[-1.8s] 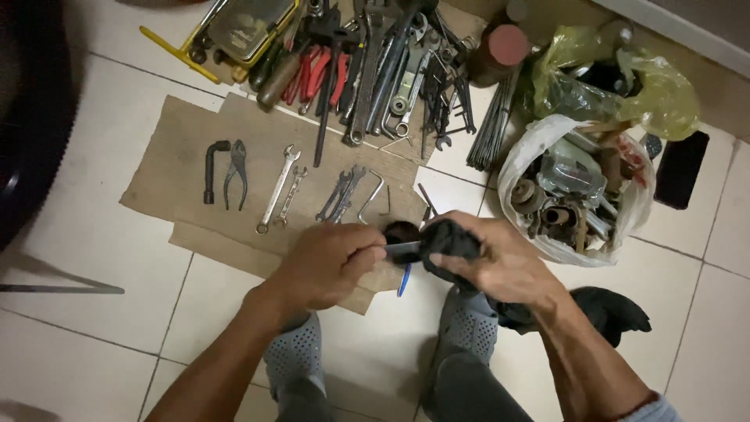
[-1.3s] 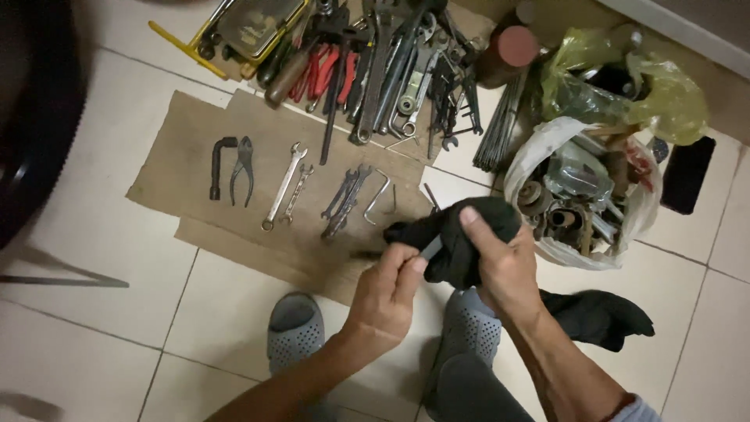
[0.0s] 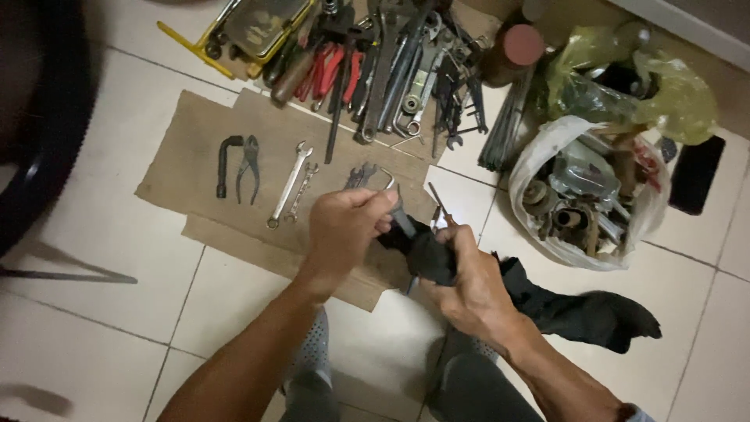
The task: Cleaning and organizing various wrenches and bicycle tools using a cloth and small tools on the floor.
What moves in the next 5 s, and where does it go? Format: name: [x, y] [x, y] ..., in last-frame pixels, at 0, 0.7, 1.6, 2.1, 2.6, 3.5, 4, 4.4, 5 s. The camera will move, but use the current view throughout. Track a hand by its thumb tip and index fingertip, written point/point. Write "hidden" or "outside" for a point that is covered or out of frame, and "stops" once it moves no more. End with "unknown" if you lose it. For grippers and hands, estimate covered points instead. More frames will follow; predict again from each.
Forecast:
black cleaning cloth: [429, 254] [440, 269] [429, 295] [441, 292] [443, 290] [447, 254] [447, 245] [468, 231] [484, 238]
silver open-end wrench: [401, 218] [403, 230] [300, 194] [315, 188] stops
large dark open-end wrench: [362, 179] [362, 179] [362, 179] [362, 179] [362, 179] [453, 226] [450, 231] [452, 241] [456, 231]
left hand: [395, 196]/[393, 205] [390, 207]/[395, 214] [315, 195]/[310, 193] [335, 220]/[329, 219] [345, 213]/[333, 209] [426, 257]/[425, 255] [433, 264]/[430, 253] [440, 265]/[437, 254] [434, 262]/[432, 251]
right hand: [426, 276]/[438, 238] [434, 264]/[449, 243] [425, 304]/[432, 290] [448, 285]/[445, 276] [450, 272]/[447, 274] [438, 238]/[438, 238] [449, 228]/[453, 227] [471, 207]/[473, 211] [515, 210]/[500, 204]

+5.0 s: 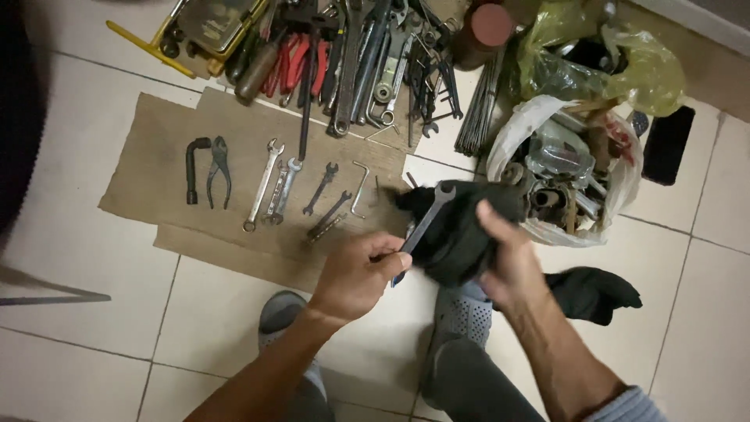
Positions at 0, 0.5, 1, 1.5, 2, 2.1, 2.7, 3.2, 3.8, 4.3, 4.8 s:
black cleaning cloth: [457, 231] [448, 215] [448, 218] [456, 225] [454, 243] [430, 245] [424, 252] [419, 258] [452, 220] [471, 208] [439, 199]
large dark open-end wrench: [421, 230] [427, 245] [429, 243] [429, 249] [423, 219] [421, 221] hidden hidden [409, 203] [411, 202] [421, 210]
left hand: [407, 260]/[405, 248] [411, 267]/[412, 265] [406, 273]/[406, 269] [415, 277]/[414, 273] [418, 257]/[414, 249] [414, 254]/[410, 246] [413, 212]/[407, 216] [411, 214]/[403, 215] [385, 187]/[388, 191] [404, 239]/[409, 247] [423, 229]/[430, 233]
right hand: [485, 200]/[471, 194] [456, 201]/[460, 194] [462, 200]/[462, 197] [455, 214]/[466, 200] [464, 211]/[460, 204] [439, 219]/[438, 212] [403, 255]/[415, 254] [405, 250]/[416, 254] [433, 217]/[446, 201] [496, 176]/[490, 171] [448, 165]/[451, 167]

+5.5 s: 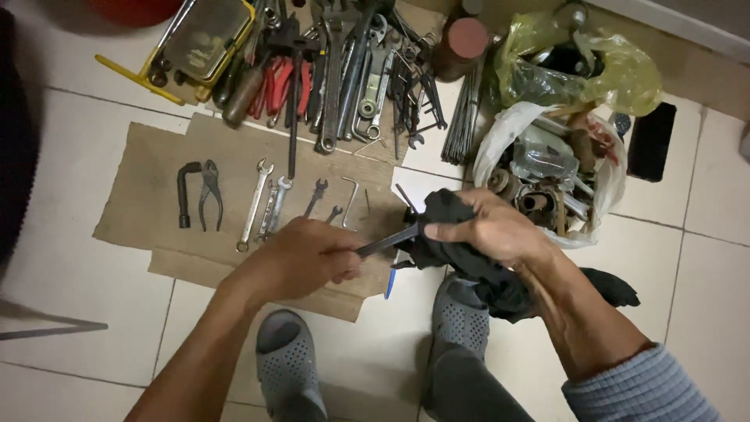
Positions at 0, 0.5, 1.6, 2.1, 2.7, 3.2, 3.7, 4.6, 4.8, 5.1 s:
black cleaning cloth: [459, 244] [458, 219] [450, 210] [442, 222] [437, 255] [427, 266] [421, 271] [413, 257] [423, 241] [413, 251]
large dark open-end wrench: [386, 243] [409, 218] [421, 238] [411, 220] [413, 208] [436, 218] [428, 215] [422, 205] [429, 196] [422, 205]
left hand: [350, 254]/[353, 276] [394, 258]/[405, 267] [408, 268]/[425, 274] [399, 260]/[411, 273] [389, 248]/[408, 241] [392, 286]/[411, 251] [401, 272]/[405, 261] [389, 277]/[392, 238] [400, 273]/[397, 241] [393, 270]/[390, 238]
right hand: [432, 228]/[441, 224] [460, 192]/[461, 183] [440, 195]/[451, 163] [438, 213]/[436, 203] [483, 222]/[434, 232] [448, 261]/[435, 237] [418, 254]/[406, 239] [417, 231]/[411, 232] [434, 206]/[423, 218] [424, 218]/[415, 223]

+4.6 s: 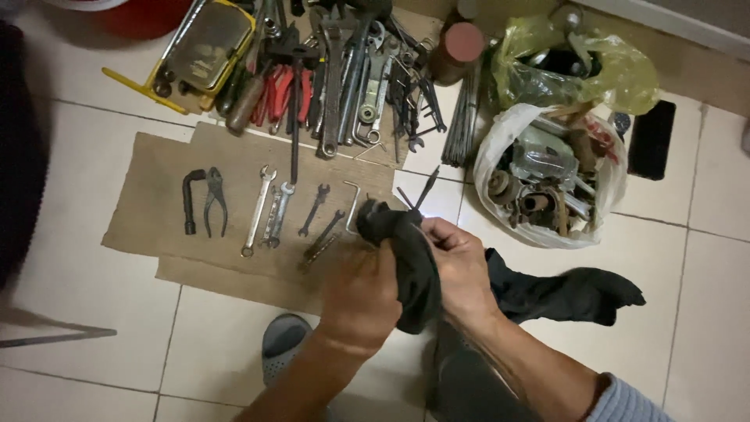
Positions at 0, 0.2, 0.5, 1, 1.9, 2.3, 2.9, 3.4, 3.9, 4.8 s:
black cleaning cloth: [410, 260] [419, 244] [410, 254] [399, 262] [407, 284] [401, 284] [407, 303] [414, 307] [392, 293] [402, 270]
large dark open-end wrench: [417, 209] [424, 200] [417, 207] [416, 208] [355, 208] [351, 209] [323, 229] [256, 221] stops
medium dark open-end wrench: [314, 210] [314, 210] [314, 210] [314, 210] [314, 210] [314, 210] [314, 210] [314, 210] [314, 210] [330, 221]
left hand: [388, 281]/[389, 242] [398, 276]/[394, 245] [391, 274]/[387, 242] [376, 249]/[373, 224] [360, 190]/[360, 203] [353, 189]/[355, 202] [358, 235]/[358, 239] [274, 236]/[265, 224] [312, 248]/[305, 250] [341, 241]/[340, 236]
right hand: [413, 234]/[407, 236] [429, 210]/[418, 222] [421, 222]/[412, 227] [408, 223]/[399, 230] [402, 246]/[398, 260] [400, 244]/[397, 255] [390, 283]/[402, 292] [410, 278]/[419, 295] [422, 281]/[416, 288] [428, 238]/[413, 230]

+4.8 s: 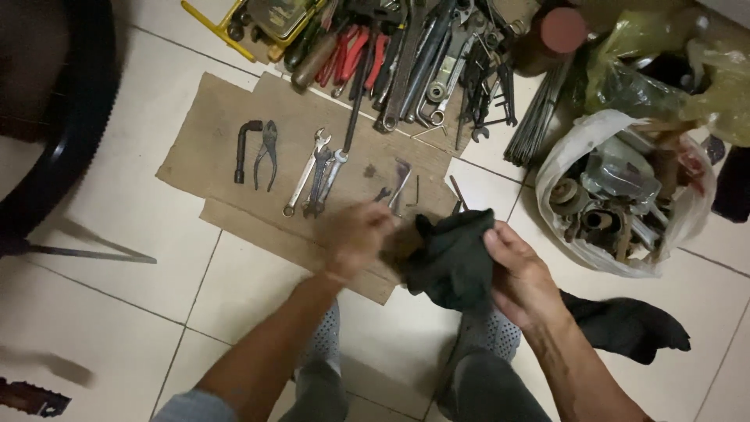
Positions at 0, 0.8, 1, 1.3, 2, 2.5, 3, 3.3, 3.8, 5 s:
black cleaning cloth: [452, 260] [460, 259] [454, 262] [454, 269] [477, 240] [470, 288] [464, 296] [462, 288] [459, 269] [432, 274]
medium dark open-end wrench: [395, 195] [467, 221] [462, 221] [470, 225] [454, 244] [438, 284] [427, 293] [432, 288] [461, 230] [407, 213]
left hand: [393, 215]/[391, 209] [435, 253]/[443, 247] [436, 251]/[443, 239] [436, 262]/[446, 253] [436, 263]/[437, 251] [407, 284]/[403, 290] [398, 286]/[399, 294] [405, 296]/[407, 297] [438, 267]/[434, 255] [392, 192]/[395, 204]
right hand: [490, 234]/[473, 221] [467, 219]/[466, 232] [463, 221]/[464, 232] [468, 229]/[464, 233] [499, 212]/[493, 203] [466, 275]/[455, 276] [465, 284]/[456, 271] [471, 279]/[468, 258] [477, 238]/[477, 222] [439, 283]/[441, 259]

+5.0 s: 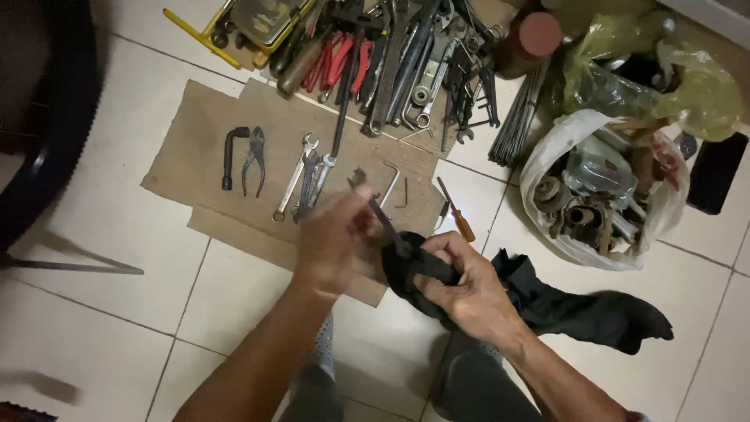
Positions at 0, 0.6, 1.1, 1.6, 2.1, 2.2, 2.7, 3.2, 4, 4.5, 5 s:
black cleaning cloth: [416, 272] [426, 267] [453, 259] [460, 246] [439, 259] [442, 259] [448, 244] [427, 276] [409, 287] [411, 290] [412, 292]
medium dark open-end wrench: [380, 213] [403, 221] [426, 240] [421, 218] [443, 227] [444, 228] [436, 257] [360, 230] [309, 187] stops
left hand: [373, 192]/[377, 204] [398, 204]/[397, 211] [398, 236]/[402, 233] [395, 247]/[397, 232] [427, 258]/[421, 247] [427, 259]/[425, 248] [424, 270]/[432, 267] [348, 239]/[351, 242] [332, 207]/[330, 198] [340, 231]/[338, 232] [359, 231]/[357, 231]
right hand: [423, 280]/[423, 257] [425, 259]/[432, 237] [458, 243]/[472, 231] [487, 218]/[493, 208] [434, 233]/[451, 218] [444, 230]/[461, 215] [460, 232]/[467, 216] [442, 262]/[447, 251] [429, 314]/[420, 296] [433, 287]/[426, 296] [428, 278]/[429, 284]

